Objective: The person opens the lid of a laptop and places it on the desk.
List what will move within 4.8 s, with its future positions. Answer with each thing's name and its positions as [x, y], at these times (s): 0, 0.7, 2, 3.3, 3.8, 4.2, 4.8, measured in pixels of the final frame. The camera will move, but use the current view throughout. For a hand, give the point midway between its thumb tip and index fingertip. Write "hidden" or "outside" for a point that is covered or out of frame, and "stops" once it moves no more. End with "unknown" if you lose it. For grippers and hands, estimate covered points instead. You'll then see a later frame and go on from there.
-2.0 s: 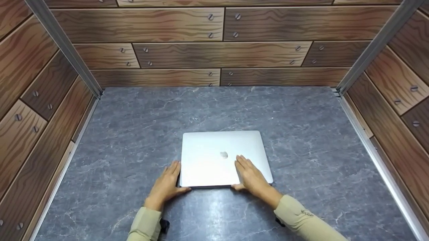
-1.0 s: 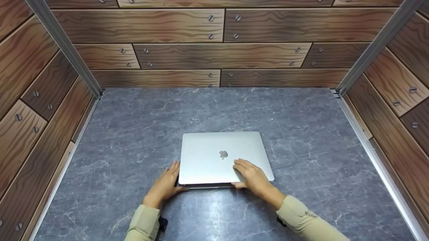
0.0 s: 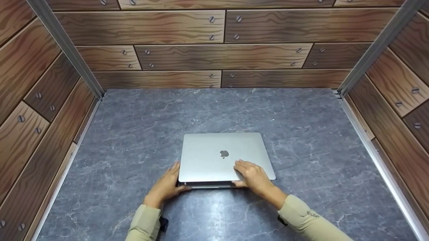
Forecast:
right hand: [239, 176] [239, 176] [240, 170] [240, 165] [241, 153] [241, 148] [241, 137]

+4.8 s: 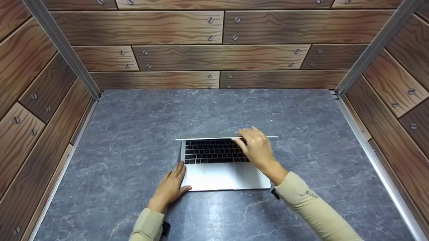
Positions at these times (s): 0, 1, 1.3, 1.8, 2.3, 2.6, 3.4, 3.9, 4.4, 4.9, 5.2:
silver laptop: [224, 160] [224, 156] [224, 154] [224, 155] [224, 156] [223, 156] [224, 154] [224, 151] [224, 149] stops
right hand: [240, 139] [241, 126] [241, 121] [240, 125] [238, 133] [238, 135] [236, 131] [237, 125] [236, 121] [235, 119] [235, 117]

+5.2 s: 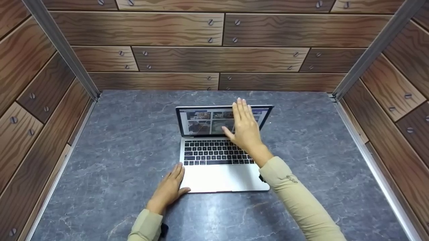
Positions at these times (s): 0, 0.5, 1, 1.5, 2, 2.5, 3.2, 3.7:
silver laptop: [223, 149] [224, 146] [223, 144] [223, 142] stops
right hand: [234, 119] [234, 114] [234, 108] [233, 104] [233, 102] [231, 101] stops

